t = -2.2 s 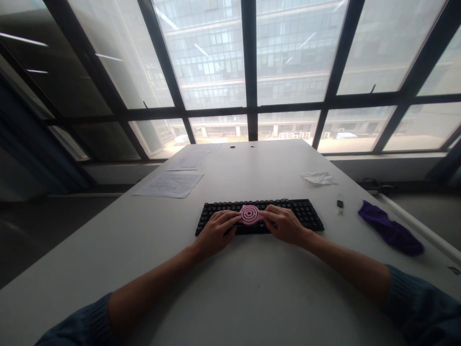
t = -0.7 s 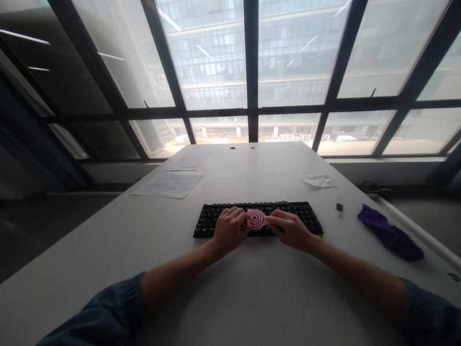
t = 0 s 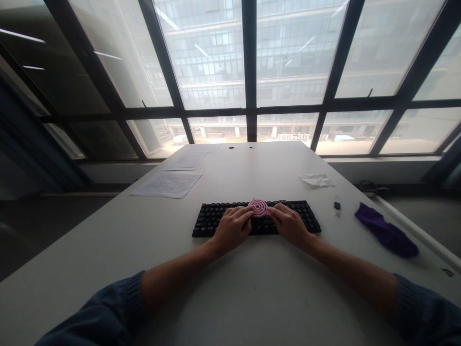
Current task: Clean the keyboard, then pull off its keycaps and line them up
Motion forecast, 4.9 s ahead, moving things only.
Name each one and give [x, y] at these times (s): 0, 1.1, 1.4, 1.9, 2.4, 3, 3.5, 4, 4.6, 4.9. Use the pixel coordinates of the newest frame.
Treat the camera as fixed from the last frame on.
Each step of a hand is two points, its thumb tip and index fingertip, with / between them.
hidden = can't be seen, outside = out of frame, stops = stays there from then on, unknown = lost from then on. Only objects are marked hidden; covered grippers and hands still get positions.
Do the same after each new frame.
pink spiral brush: [259, 208] [257, 214] [260, 208] [259, 209] [256, 213] [259, 208] [259, 211] [261, 220] [268, 205] [269, 204]
left hand: [249, 220]/[257, 212] [252, 223]/[258, 220] [251, 222]/[260, 213] [252, 222]/[260, 215] [252, 223]/[260, 219] [253, 225]/[263, 212] [254, 224]/[264, 216] [257, 229]/[265, 225] stops
right hand: [271, 214]/[265, 210] [269, 220]/[263, 216] [271, 215]/[266, 211] [271, 216]/[266, 212] [269, 219]/[263, 216] [271, 214]/[266, 211] [270, 217]/[265, 215] [276, 226]/[268, 221] [280, 213]/[273, 209] [281, 212]/[274, 208]

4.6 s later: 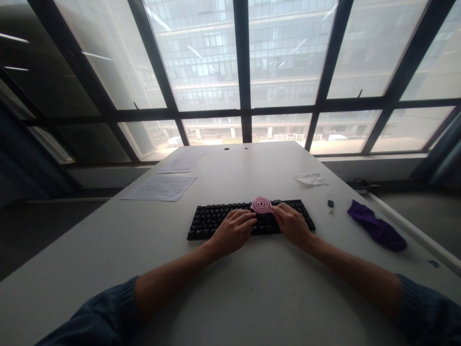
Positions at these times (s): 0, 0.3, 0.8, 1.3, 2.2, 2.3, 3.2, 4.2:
pink spiral brush: [263, 206] [264, 204] [262, 207] [259, 213] [265, 221] [267, 219] [274, 214] [278, 214]
left hand: [251, 228]/[260, 223] [251, 227]/[259, 223] [250, 227]/[258, 224] [250, 226]/[260, 219] [254, 232]/[264, 226] [254, 232]/[265, 222] [254, 238]/[265, 227] [254, 234]/[265, 226]
right hand: [275, 213]/[269, 209] [276, 212]/[269, 208] [275, 214]/[269, 209] [271, 218]/[267, 215] [281, 227]/[273, 222] [283, 224]/[274, 220] [291, 220]/[283, 215] [296, 219]/[286, 215]

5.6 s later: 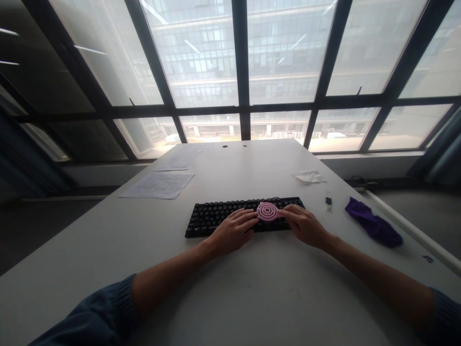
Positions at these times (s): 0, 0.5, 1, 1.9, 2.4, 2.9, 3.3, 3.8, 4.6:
pink spiral brush: [269, 211] [278, 197] [277, 200] [279, 215] [281, 217] [288, 217] [295, 205] [301, 203] [301, 204]
left hand: [252, 230]/[261, 221] [249, 225]/[257, 219] [250, 227]/[258, 219] [250, 227]/[257, 220] [263, 231]/[271, 219] [270, 234]/[282, 221] [272, 235]/[280, 226] stops
right hand: [288, 217]/[276, 212] [294, 206]/[284, 199] [295, 208]/[284, 202] [300, 220]/[286, 215] [297, 219]/[290, 216] [304, 219]/[296, 216] [308, 209]/[303, 205] [313, 208]/[309, 204] [314, 209]/[310, 205]

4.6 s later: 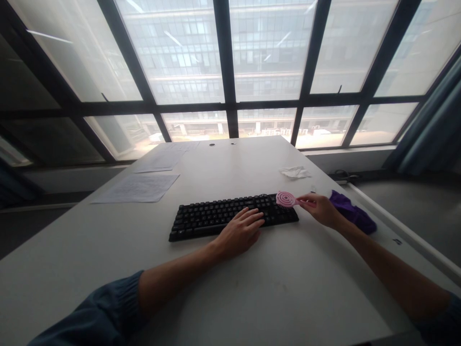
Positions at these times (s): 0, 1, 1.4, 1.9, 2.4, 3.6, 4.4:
pink spiral brush: [287, 200] [287, 209] [281, 204] [292, 193] [286, 198] [286, 197] [267, 201]
right hand: [299, 204]/[295, 200] [300, 207]/[296, 206] [294, 205]/[290, 204] [302, 197]/[300, 196] [299, 200]/[297, 199] [297, 201]/[296, 200] [284, 207]/[276, 204]

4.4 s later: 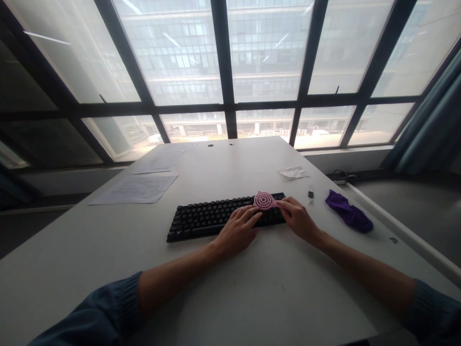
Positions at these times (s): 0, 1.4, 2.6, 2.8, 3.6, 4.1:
pink spiral brush: [265, 201] [266, 210] [274, 207] [278, 203] [285, 201] [310, 174]
right hand: [282, 207]/[274, 203] [284, 214]/[276, 212] [293, 209]/[285, 208] [297, 206]/[289, 204] [303, 201]/[296, 200] [320, 183]/[318, 181]

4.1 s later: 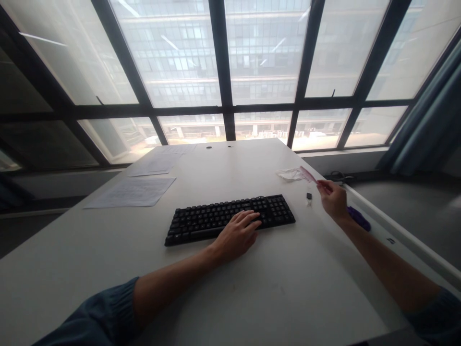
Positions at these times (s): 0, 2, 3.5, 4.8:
black wire keycap puller: [309, 198] hidden [194, 198] [204, 196]
left hand: [255, 232]/[262, 224] [182, 214]/[186, 208] [187, 220]/[192, 215] [196, 216]/[198, 216]

